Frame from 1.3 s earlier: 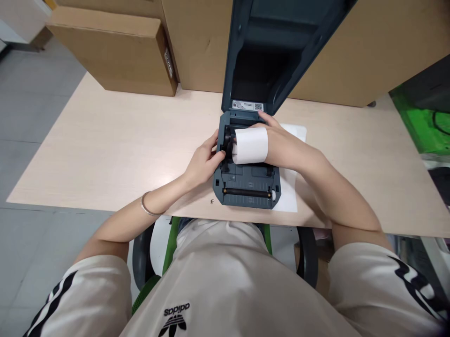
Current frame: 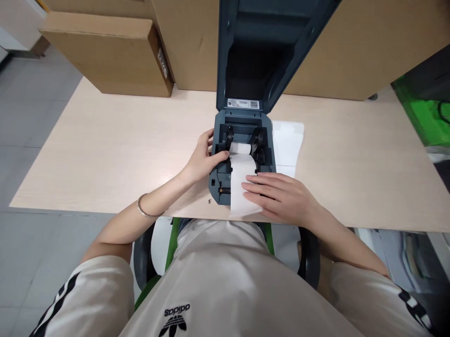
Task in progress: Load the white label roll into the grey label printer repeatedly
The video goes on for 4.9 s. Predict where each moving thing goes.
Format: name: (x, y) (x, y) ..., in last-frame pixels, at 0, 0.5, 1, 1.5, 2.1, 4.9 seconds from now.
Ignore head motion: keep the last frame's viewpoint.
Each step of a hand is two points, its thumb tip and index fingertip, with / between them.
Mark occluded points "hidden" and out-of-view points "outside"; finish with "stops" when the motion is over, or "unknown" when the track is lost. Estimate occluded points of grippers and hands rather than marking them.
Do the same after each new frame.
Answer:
small narrow white paper roll: (240, 150) (240, 150) (242, 150) (242, 158) hidden (315, 142)
left hand: (226, 153)/(221, 130) (232, 221)/(239, 197) (236, 218)/(232, 219) (228, 219)/(226, 226) (228, 221)/(226, 225) (220, 147)/(226, 126)
right hand: (253, 200)/(242, 200) (257, 217)/(242, 221) unknown

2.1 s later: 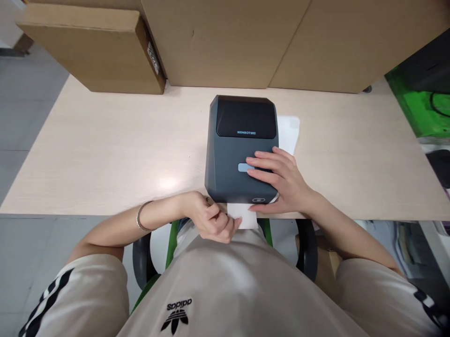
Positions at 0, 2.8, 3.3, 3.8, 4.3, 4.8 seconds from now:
wide white label roll: (287, 128) (287, 128) (280, 127) (298, 134) (236, 134) (236, 140)
small narrow white paper roll: hidden (311, 136) (301, 143) stops
left hand: (226, 218)/(224, 222) (216, 144)/(221, 123) (215, 146)/(220, 122) (216, 145)/(222, 122) (214, 147)/(218, 122) (218, 142)/(223, 123)
right hand: (248, 206)/(243, 172) (320, 134)/(315, 126) (276, 143)/(274, 127) (286, 160)/(273, 140) (237, 151)/(242, 133) (241, 165)/(222, 144)

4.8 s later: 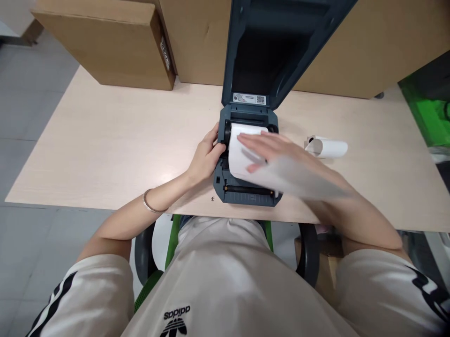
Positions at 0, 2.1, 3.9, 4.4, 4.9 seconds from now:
grey label printer with hinged lid: (248, 145) (257, 147) (256, 138) (249, 145) (249, 144)
left hand: (227, 142)/(233, 123) (198, 123)/(222, 113) (213, 129)/(232, 118) (228, 148)/(228, 119) (226, 147)/(227, 119)
right hand: (250, 166)/(231, 143) (273, 178)/(266, 118) (290, 178)/(288, 125) unknown

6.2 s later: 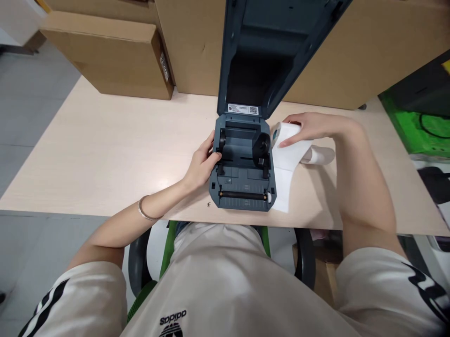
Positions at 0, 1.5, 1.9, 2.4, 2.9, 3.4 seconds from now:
small narrow white paper roll: (316, 154) (252, 139) (241, 154) (241, 152) (236, 157) (240, 158)
right hand: (276, 144)/(281, 133) (252, 148)/(248, 137) (223, 148)/(229, 139) (260, 153)/(236, 136) (249, 175)/(233, 173) (259, 194)/(244, 194)

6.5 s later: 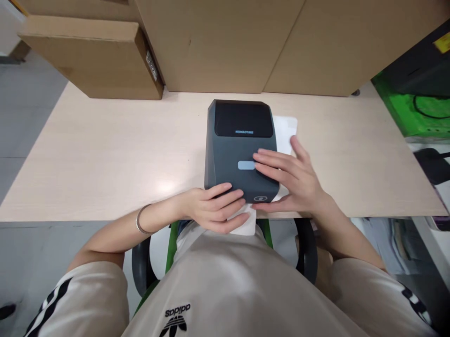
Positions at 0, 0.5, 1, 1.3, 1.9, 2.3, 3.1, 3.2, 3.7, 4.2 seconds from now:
small narrow white paper roll: hidden (235, 153) (235, 153) (235, 148) (234, 149) (332, 119) (309, 141) (310, 140) (303, 142) (303, 142)
left hand: (229, 220)/(245, 231) (217, 152)/(194, 115) (219, 153)/(220, 129) (212, 152)/(219, 130) (212, 152)/(219, 128) stops

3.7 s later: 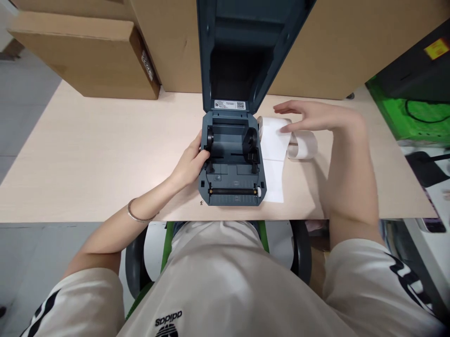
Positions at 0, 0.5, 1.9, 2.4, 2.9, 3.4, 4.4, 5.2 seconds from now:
grey label printer with hinged lid: (232, 149) (233, 149) (232, 148) (232, 148) (232, 147) (230, 138) (235, 153) (234, 135)
wide white label roll: (275, 129) hidden (231, 144) stops
left hand: (208, 153)/(214, 128) (209, 153)/(214, 127) (209, 152)/(218, 134) (212, 151)/(217, 129) (213, 147)/(216, 124) (181, 126)/(216, 129) (210, 139)/(222, 133) (206, 137)/(219, 128)

